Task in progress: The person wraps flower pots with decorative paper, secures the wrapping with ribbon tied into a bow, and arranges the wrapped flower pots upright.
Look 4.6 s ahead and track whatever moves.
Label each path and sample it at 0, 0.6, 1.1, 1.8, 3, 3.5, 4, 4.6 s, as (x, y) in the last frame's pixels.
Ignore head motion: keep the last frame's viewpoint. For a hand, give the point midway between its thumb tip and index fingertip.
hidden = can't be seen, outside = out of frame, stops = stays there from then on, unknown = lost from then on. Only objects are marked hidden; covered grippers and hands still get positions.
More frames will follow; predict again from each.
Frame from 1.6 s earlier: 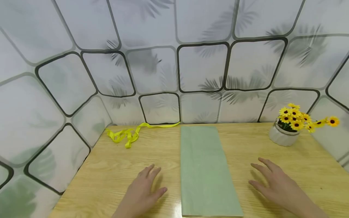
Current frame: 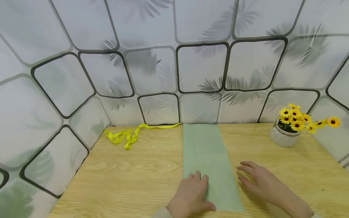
green and peach wrapping paper: (207, 162) (208, 162) (210, 163) (214, 166) (216, 167) (216, 166) (219, 166) (221, 167)
left hand: (210, 197) (206, 175) (206, 164) (203, 164) (189, 177) (182, 182) (177, 187) (183, 187)
right hand: (236, 173) (233, 174) (229, 177) (227, 188) (248, 190) (253, 189) (258, 188) (263, 188)

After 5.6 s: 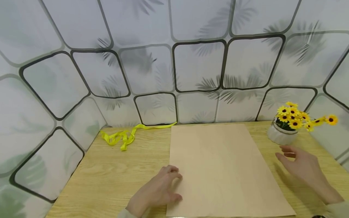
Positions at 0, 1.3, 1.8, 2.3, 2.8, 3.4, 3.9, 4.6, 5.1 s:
green and peach wrapping paper: (217, 167) (216, 166) (214, 166) (208, 164) stops
white pot of yellow flowers: (286, 127) (286, 126) (286, 127) (284, 129) (273, 130) (250, 133) (236, 138) (228, 140) (229, 140)
left hand: (182, 189) (181, 190) (179, 189) (174, 186) (172, 185) (171, 184) (171, 185) (171, 185) (179, 168)
right hand: (278, 150) (286, 127) (285, 126) (282, 128) (271, 129) (246, 135) (234, 141) (226, 144) (228, 145)

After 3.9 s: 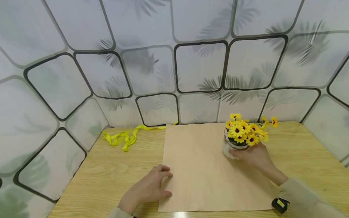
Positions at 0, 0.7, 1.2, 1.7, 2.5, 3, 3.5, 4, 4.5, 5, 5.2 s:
white pot of yellow flowers: (238, 139) (230, 141) (231, 141) (231, 141) (232, 140) (237, 138) (238, 139) (238, 137) (236, 136) (237, 139) (238, 140)
left hand: (173, 186) (173, 186) (181, 168) (211, 153) (220, 155) (222, 147) (222, 148) (224, 147) (219, 140) stops
right hand: (236, 142) (228, 145) (230, 146) (235, 145) (235, 143) (241, 139) (242, 140) (242, 140) (240, 139) (239, 139) (237, 141)

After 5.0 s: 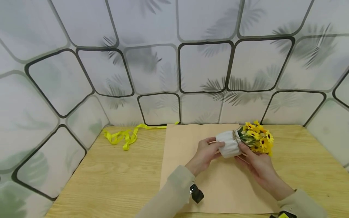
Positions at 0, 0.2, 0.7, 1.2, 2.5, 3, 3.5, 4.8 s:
white pot of yellow flowers: (240, 141) (241, 142) (241, 145) (241, 147) (241, 148) (240, 148) (237, 148) (236, 148)
left hand: (222, 141) (222, 141) (225, 141) (224, 141) (224, 142) (224, 143) (223, 142) (167, 153)
right hand: (242, 142) (240, 143) (239, 143) (239, 147) (242, 159) (245, 152) (230, 149) (231, 152)

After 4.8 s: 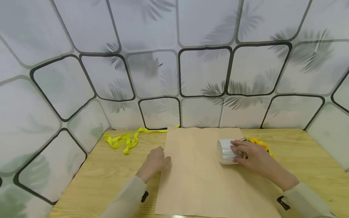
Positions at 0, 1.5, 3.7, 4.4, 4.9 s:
white pot of yellow flowers: (236, 151) (232, 152) (217, 151) (217, 151) (220, 151)
left hand: (167, 157) (161, 153) unknown
right hand: (232, 156) (230, 158) (213, 154) stops

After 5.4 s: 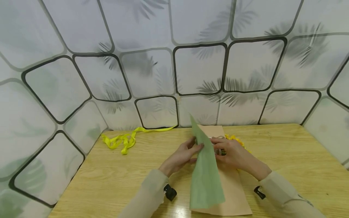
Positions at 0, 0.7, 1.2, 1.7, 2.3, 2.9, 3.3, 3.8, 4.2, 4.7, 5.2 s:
green and peach wrapping paper: (210, 169) (211, 169) (211, 169) (211, 168) (221, 158) (220, 159) stops
white pot of yellow flowers: (220, 150) (218, 148) (242, 155) stops
left hand: (199, 139) (200, 143) (202, 143) (202, 141) (202, 141) stops
right hand: (212, 153) (211, 147) (208, 162) (216, 158) (245, 156) (237, 141) (229, 123) (231, 129) (231, 130) (231, 138) (215, 158)

